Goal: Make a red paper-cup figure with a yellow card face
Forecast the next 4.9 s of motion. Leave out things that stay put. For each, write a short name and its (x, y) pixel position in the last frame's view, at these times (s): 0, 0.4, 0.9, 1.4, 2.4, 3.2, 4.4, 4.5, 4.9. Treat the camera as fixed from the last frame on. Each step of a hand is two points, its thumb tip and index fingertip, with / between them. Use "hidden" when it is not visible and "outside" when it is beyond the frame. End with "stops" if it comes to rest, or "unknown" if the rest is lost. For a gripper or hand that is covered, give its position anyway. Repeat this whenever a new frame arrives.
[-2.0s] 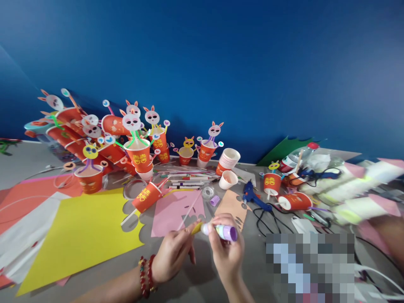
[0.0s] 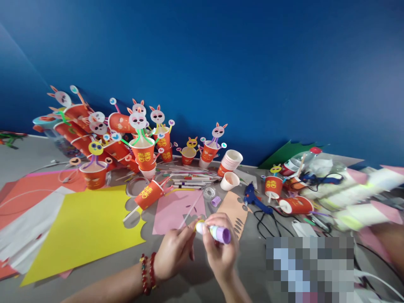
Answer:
white and purple glue stick: (214, 231) (215, 234) (218, 232) (215, 233) (216, 232) (219, 226) (238, 229) (237, 232) (247, 220)
round yellow card face: (198, 224) (199, 225) (198, 227) (199, 226) (198, 226) (198, 225) (190, 211) (190, 211) (201, 210)
left hand: (194, 237)/(203, 222) (194, 237)/(204, 222) (195, 238)/(205, 223) (196, 238)/(205, 228) (195, 237)/(204, 222) (194, 236)/(203, 220) (187, 211)/(184, 212) (187, 209)/(184, 208) (197, 212)/(198, 217)
right hand: (207, 227)/(206, 229) (208, 226)/(208, 229) (210, 225)/(210, 229) (206, 229)/(206, 232) (208, 225)/(209, 229) (211, 221)/(212, 224) (243, 232)/(237, 226) (244, 236)/(238, 228) (252, 224)/(248, 217)

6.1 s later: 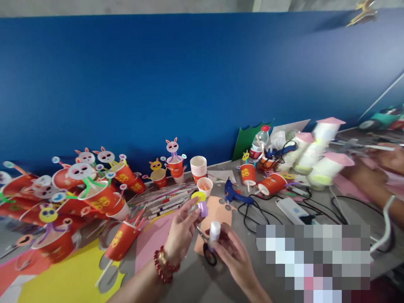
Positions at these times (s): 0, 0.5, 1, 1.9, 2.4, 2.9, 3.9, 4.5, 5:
white and purple glue stick: (214, 236) (209, 230) (207, 234) (206, 237) (202, 239) (204, 198) (197, 199) stops
purple glue stick cap: (203, 209) (205, 217) (203, 222) (198, 226) (197, 231) (201, 205) (196, 204) stops
round yellow card face: (198, 197) (202, 206) (199, 208) (204, 210) (184, 206) (168, 256) (163, 271) (164, 262) (166, 271)
left hand: (199, 209)/(199, 198) (202, 220)/(201, 206) (199, 226)/(197, 210) (193, 216)/(201, 209) (171, 218)/(183, 209) (155, 268)/(165, 257) (160, 270)/(160, 265) (152, 260)/(159, 265) (160, 266)/(162, 274)
right hand: (215, 241)/(212, 228) (211, 243)/(207, 231) (211, 245)/(206, 233) (210, 246)/(205, 235) (205, 243)/(202, 235) (204, 202)/(205, 199) (174, 256)/(174, 258) (172, 259)/(178, 267) (177, 232)/(174, 233)

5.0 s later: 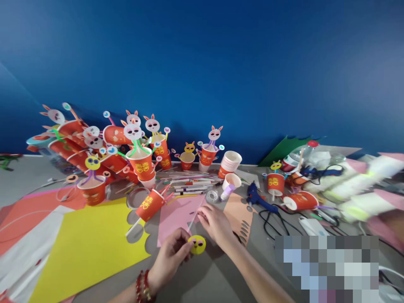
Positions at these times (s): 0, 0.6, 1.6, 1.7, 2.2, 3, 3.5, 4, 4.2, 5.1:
round yellow card face: (197, 245) (193, 242) (196, 252) stops
right hand: (202, 214)/(198, 214) (195, 211)/(193, 214) (201, 231)/(197, 231) (201, 234)/(197, 234) (202, 236)/(195, 235) (201, 243)/(192, 237) (201, 243)/(192, 237) (200, 240)/(193, 236) (200, 245)/(193, 237) (198, 247)/(195, 235)

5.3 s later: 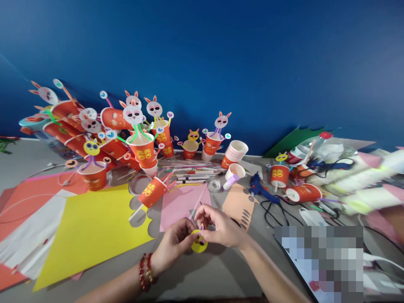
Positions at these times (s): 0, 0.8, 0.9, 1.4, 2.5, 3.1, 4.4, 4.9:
round yellow card face: (199, 241) (202, 246) (202, 246) (194, 231) (191, 224) (193, 230) stops
small peach paper ear: (201, 226) (201, 261) (201, 261) hidden (186, 212) (189, 216) stops
small peach paper ear: hidden hidden hidden hidden (200, 208) (200, 216) stops
left hand: (199, 233)/(194, 235) (190, 251)/(200, 249) (190, 250)/(199, 248) (189, 231)/(191, 233) (189, 221)/(186, 224) (191, 226)/(185, 230) stops
right hand: (200, 234)/(199, 223) (208, 247)/(206, 248) (209, 247)/(206, 249) (207, 235)/(207, 222) (202, 208)/(201, 208) (200, 214)/(202, 215) stops

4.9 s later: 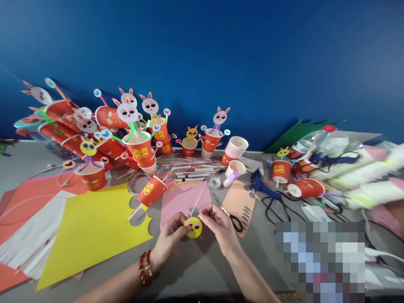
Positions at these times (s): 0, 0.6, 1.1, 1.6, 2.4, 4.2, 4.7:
left hand: (192, 224)/(186, 229) (192, 224)/(187, 228) (192, 223)/(187, 229) (192, 224)/(188, 228) (193, 224)/(188, 228) (189, 234)/(192, 226) unknown
right hand: (200, 213)/(202, 215) (199, 214)/(201, 215) (197, 219)/(200, 214) (197, 218)/(202, 215) (198, 218)/(201, 215) (195, 237)/(193, 235) (236, 220)/(235, 217)

